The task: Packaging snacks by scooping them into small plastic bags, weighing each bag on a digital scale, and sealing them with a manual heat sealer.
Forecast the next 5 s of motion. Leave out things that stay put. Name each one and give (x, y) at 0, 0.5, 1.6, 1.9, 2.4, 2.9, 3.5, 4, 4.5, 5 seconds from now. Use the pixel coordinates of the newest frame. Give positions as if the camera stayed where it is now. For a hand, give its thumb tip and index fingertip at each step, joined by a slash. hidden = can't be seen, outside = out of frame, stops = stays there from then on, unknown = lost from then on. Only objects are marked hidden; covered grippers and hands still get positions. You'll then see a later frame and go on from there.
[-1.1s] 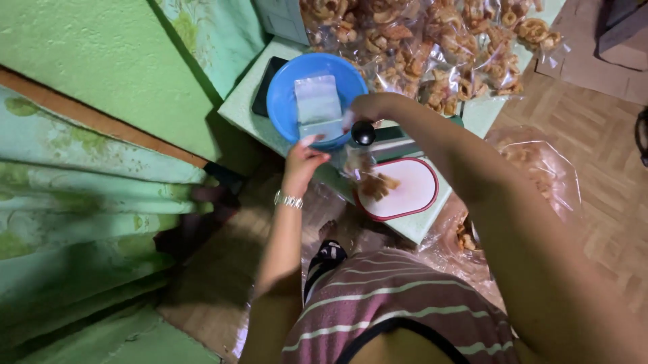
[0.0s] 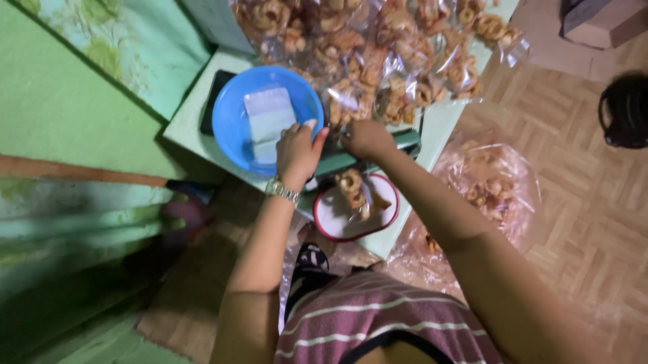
small clear bag of snacks: (356, 195) (356, 193) (354, 202) (354, 202) (353, 223) (277, 115) (302, 59) (302, 59) (302, 59) hidden
small empty clear plastic bag: hidden hidden hidden hidden hidden hidden hidden (280, 146) (263, 104) (401, 171)
left hand: (329, 130)/(315, 123) (321, 122)/(303, 120) (329, 114)/(320, 110) (290, 181)/(292, 177) (371, 249)/(353, 222) (282, 132)/(276, 124) (292, 133)/(289, 124) (278, 155)/(280, 158) (254, 104)/(261, 94) (400, 177)/(414, 170)
right hand: (339, 139)/(351, 141) (341, 136)/(350, 139) (368, 126)/(365, 123) (379, 193)/(389, 190) (365, 252)/(366, 225) (398, 247)/(397, 226) (402, 241)/(400, 224) (389, 232)/(387, 215) (406, 241)/(406, 224) (474, 260)/(476, 255)

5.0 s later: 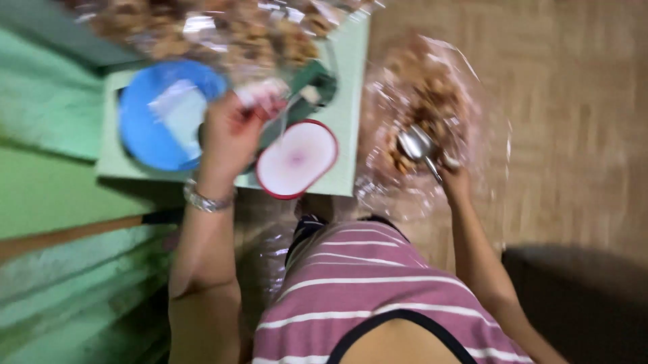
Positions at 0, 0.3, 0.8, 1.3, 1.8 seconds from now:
small empty clear plastic bag: (265, 98) (384, 167) (382, 186) (382, 186) (392, 182)
metal scoop: (416, 145) (413, 150) (432, 154) (426, 172) (422, 177)
left hand: (270, 105)/(275, 92) (398, 170)/(394, 157) (383, 200)/(378, 192) (381, 192)/(373, 187) (385, 189)/(382, 185)
right hand: (435, 170)/(437, 165) (427, 173)/(429, 170) (452, 172)/(453, 172) (442, 183)/(443, 179) (426, 191)/(429, 187)

